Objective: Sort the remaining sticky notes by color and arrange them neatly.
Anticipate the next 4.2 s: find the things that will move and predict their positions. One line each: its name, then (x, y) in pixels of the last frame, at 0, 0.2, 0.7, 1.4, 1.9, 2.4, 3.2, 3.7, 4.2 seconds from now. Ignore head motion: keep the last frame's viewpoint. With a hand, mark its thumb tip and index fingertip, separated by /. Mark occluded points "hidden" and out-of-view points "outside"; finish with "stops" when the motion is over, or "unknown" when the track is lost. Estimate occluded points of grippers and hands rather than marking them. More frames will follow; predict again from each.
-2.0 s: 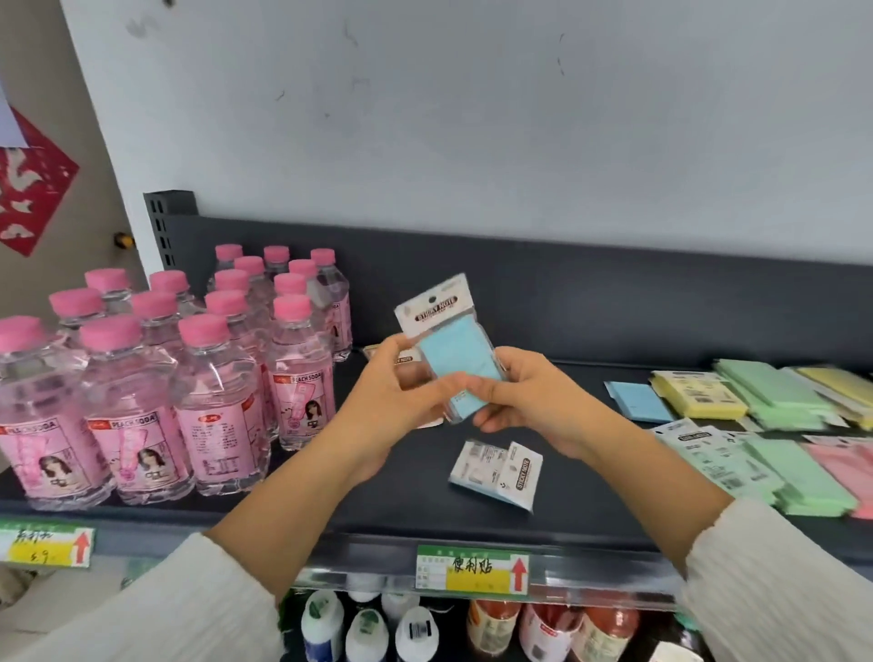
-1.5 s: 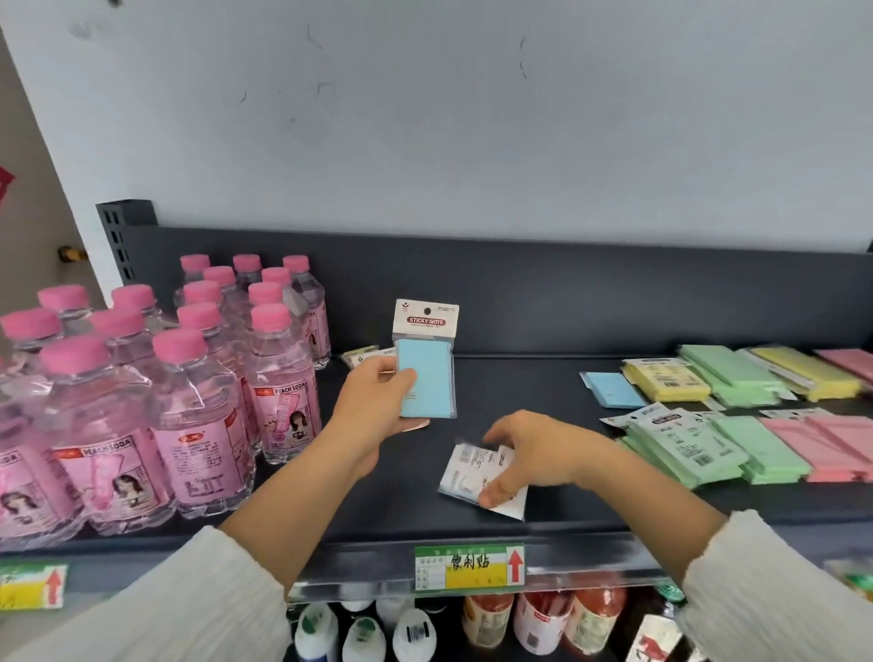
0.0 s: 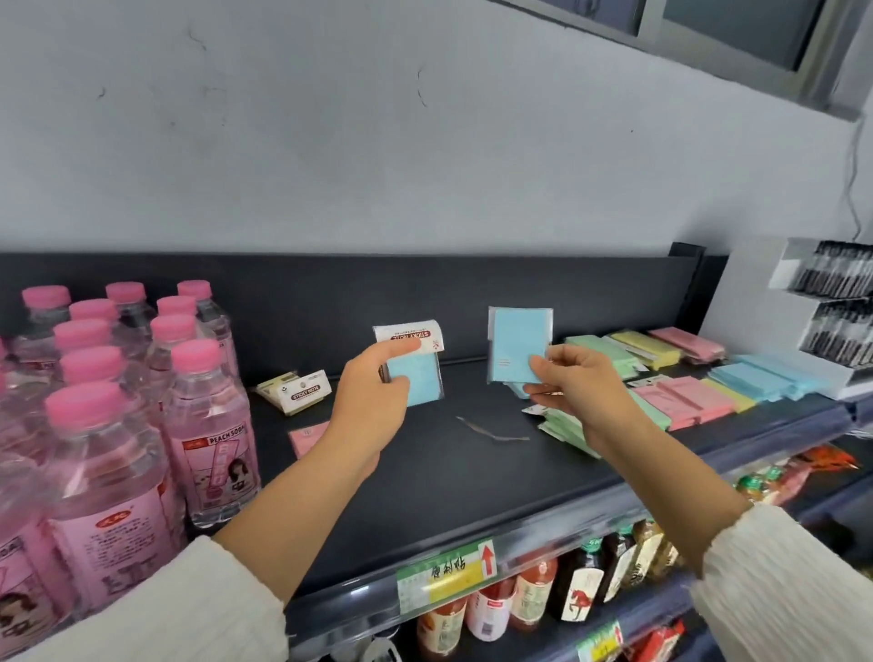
blue sticky note pack: (413, 369) (457, 359) (531, 373) (532, 379) hidden hidden hidden hidden hidden
blue sticky note pack: (520, 344) (559, 332) (596, 312) (535, 340) (526, 372) (517, 358) (517, 358) hidden hidden
pink sticky note pack: (310, 440) (310, 440) (310, 440) (310, 440) (319, 439) (329, 438) (316, 423) (373, 349) (558, 351)
yellow sticky note pack: (295, 392) (295, 392) (295, 392) (295, 392) (295, 392) (295, 392) (304, 391) (420, 341) (582, 325)
left hand: (396, 380)/(419, 335) (451, 371)/(452, 333) (525, 379)/(511, 354) (493, 363)/(486, 347) (398, 389)/(390, 375) (337, 432)/(298, 405) (308, 412)/(291, 392) (417, 348)/(398, 354) (579, 328)/(580, 338)
right hand: (530, 361)/(529, 364) (572, 343)/(568, 349) (605, 320)/(597, 321) (542, 344)/(533, 346) (527, 365)/(524, 350) (408, 387)/(386, 367) (324, 391)/(326, 389) (424, 309)/(424, 310) (580, 344)/(575, 340)

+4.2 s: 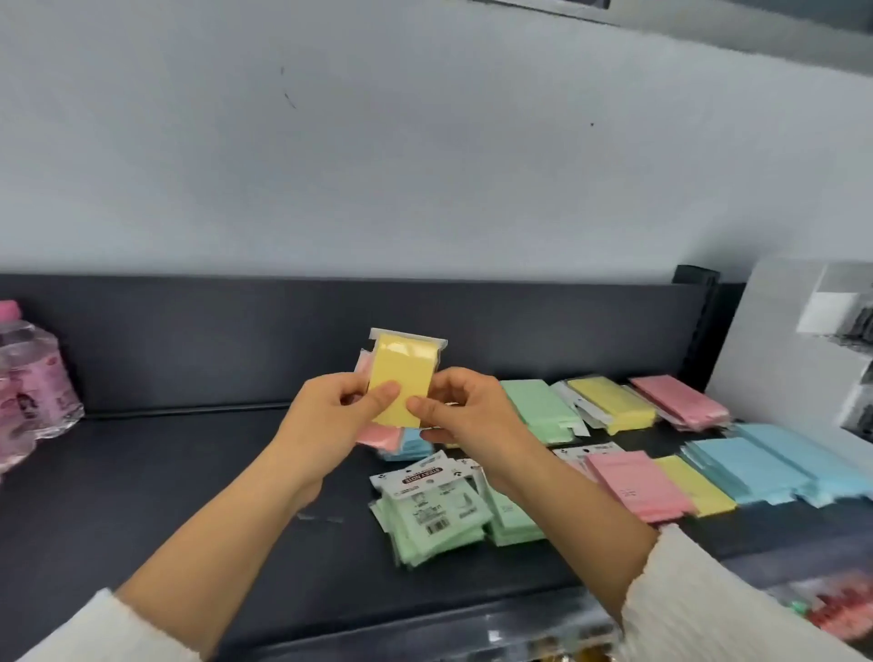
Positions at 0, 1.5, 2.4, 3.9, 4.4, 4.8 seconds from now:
pink sticky note pack: (374, 410) (629, 414) (620, 359) (575, 481) hidden hidden
yellow sticky note pack: (402, 378) (692, 463) (692, 456) hidden hidden hidden
left hand: (399, 382)/(406, 395) (613, 425)/(624, 372) (606, 374)/(580, 323) (550, 468)/(538, 435) (499, 493)/(456, 448) (477, 551)/(417, 485)
right hand: (405, 402)/(408, 396) (705, 464)/(702, 450) (672, 349)/(652, 328) (589, 413)/(567, 395) (580, 459)/(542, 415) (483, 464)/(469, 445)

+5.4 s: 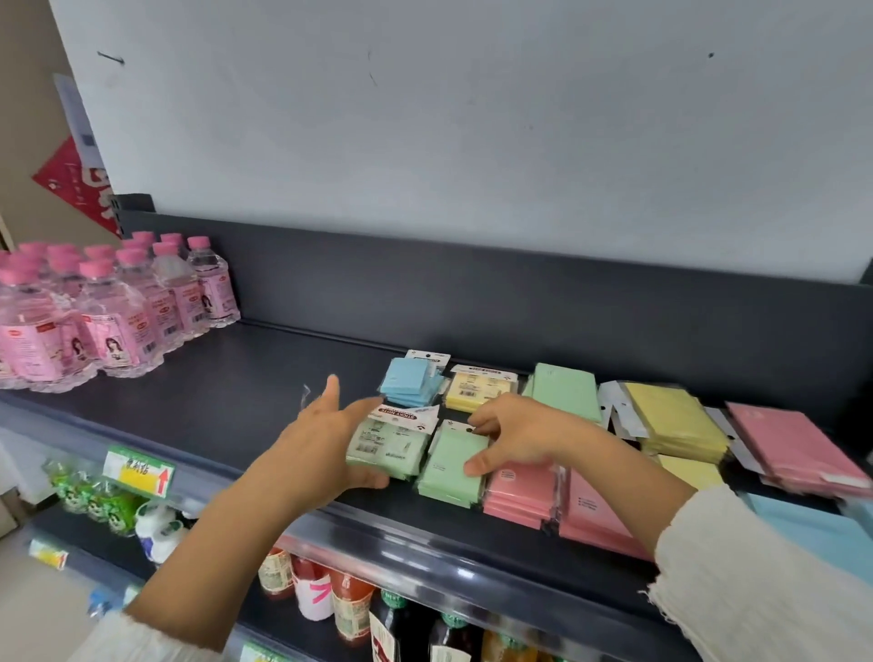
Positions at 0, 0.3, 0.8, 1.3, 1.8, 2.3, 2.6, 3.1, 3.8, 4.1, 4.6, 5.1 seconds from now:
stack of pink sticky note packs: (521, 493) (521, 493) (521, 493) (523, 484) (529, 471) (557, 397) (467, 367) (257, 416) (43, 412) (103, 378) (164, 386) (180, 391)
stack of narrow green sticky note packs: (454, 464) (459, 465) (462, 464) hidden hidden hidden (447, 481) stops
left hand: (390, 476)/(390, 388) (453, 496)/(461, 441) (453, 484)/(458, 441) (502, 543)/(508, 475) (511, 527)/(523, 459) (557, 427)/(545, 391) (455, 394)/(465, 367) (250, 450)/(239, 381) outside (28, 387)/(36, 335) (126, 359)/(107, 386) (121, 364)/(139, 375)
right hand: (460, 471)/(467, 419) (459, 468)/(464, 417) (460, 468)/(461, 411) (521, 493)/(519, 438) (530, 487)/(503, 419) (554, 423)/(542, 367) (473, 372)/(494, 312) (270, 411)/(258, 397) (38, 409)/(27, 394) (103, 374)/(95, 364) (155, 364)/(165, 367) (161, 369)/(172, 377)

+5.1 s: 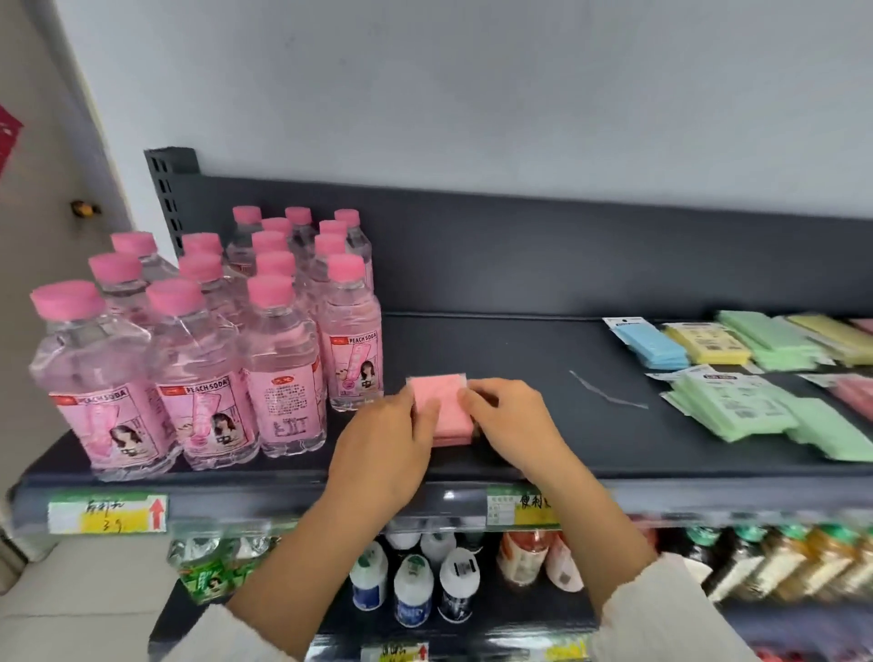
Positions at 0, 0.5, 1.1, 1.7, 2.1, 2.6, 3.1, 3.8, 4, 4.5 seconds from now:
stack of pink sticky note packs: (441, 408) (437, 402) (427, 397) (435, 402) stops
left hand: (434, 390)/(420, 400) (448, 422)/(420, 386) (421, 420)/(401, 379) (610, 429)/(586, 355) (820, 465)/(780, 384) outside outside outside outside outside
right hand: (462, 386)/(452, 394) (438, 432)/(434, 395) (460, 422)/(445, 409) (605, 412)/(609, 366) outside/(854, 413) outside outside outside outside outside

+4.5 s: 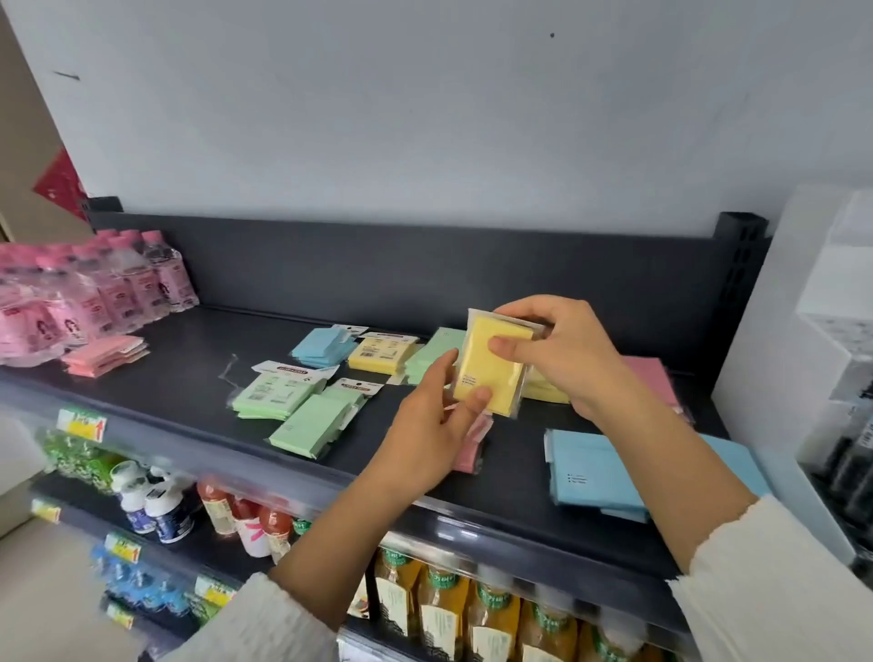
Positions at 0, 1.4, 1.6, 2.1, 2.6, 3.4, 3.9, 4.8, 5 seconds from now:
stack of yellow sticky note packs: (492, 363) (105, 349) (129, 350) (139, 357) (125, 361) (117, 359) stops
stack of blue sticky note packs: (325, 345) (325, 345) (325, 345) (325, 345) (325, 345) (325, 345) (321, 345) (322, 299) (274, 282)
left hand: (493, 388)/(472, 347) (27, 366)/(45, 351) (58, 356)/(69, 340) (110, 353)/(126, 340) (92, 354)/(115, 341) (104, 343)/(140, 306) (283, 334)/(283, 351) (300, 304)/(315, 281) (259, 289)/(262, 255)
right hand: (485, 341)/(487, 313) (128, 348)/(128, 352) (144, 346)/(156, 349) (162, 349)/(170, 350) (139, 357)/(162, 359) (157, 332)/(203, 325) (304, 327)/(332, 330) (316, 305)/(348, 284) (273, 286)/(290, 256)

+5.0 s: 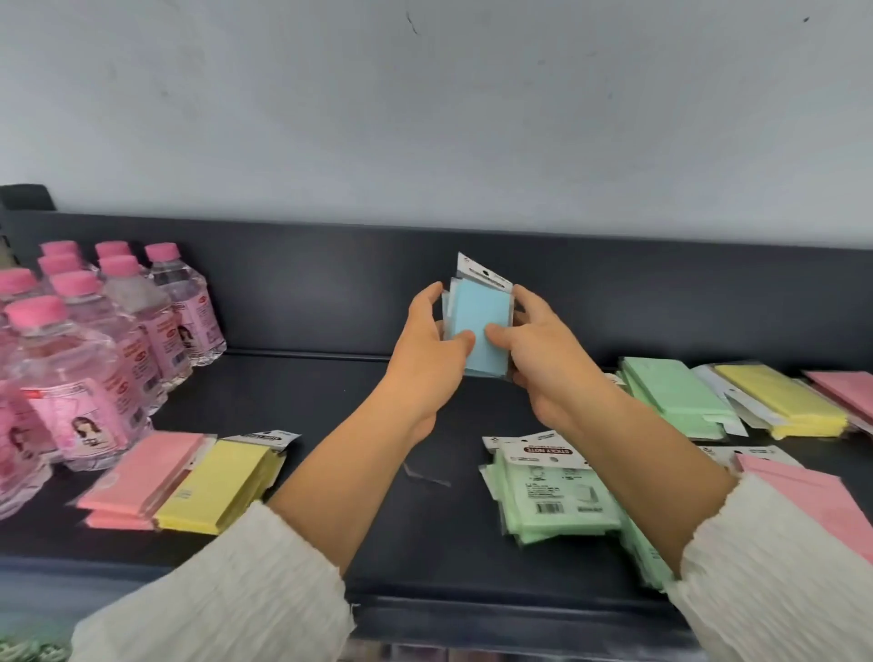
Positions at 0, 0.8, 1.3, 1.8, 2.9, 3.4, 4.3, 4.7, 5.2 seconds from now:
stack of blue sticky note packs: (479, 322) (329, 483) (314, 479) (294, 481) (296, 493) (303, 495) stops
stack of narrow green sticky note packs: (647, 553) (647, 553) (647, 553) (647, 553) (647, 553) (644, 540) (641, 520) (653, 517) (667, 488)
left hand: (468, 335)/(443, 283) (239, 502)/(252, 454) (238, 540)/(266, 450) (224, 558)/(260, 464) (222, 563)/(269, 416) (527, 603)/(544, 486) (787, 618)/(632, 449) (778, 605)/(637, 450) (745, 567)/(618, 404)
right hand: (489, 330)/(493, 283) (332, 468)/(357, 428) (316, 468)/(330, 452) (216, 539)/(333, 422) (302, 566)/(306, 418) (552, 480)/(581, 400) (628, 458)/(617, 438) (633, 465)/(620, 430) (652, 478)/(697, 402)

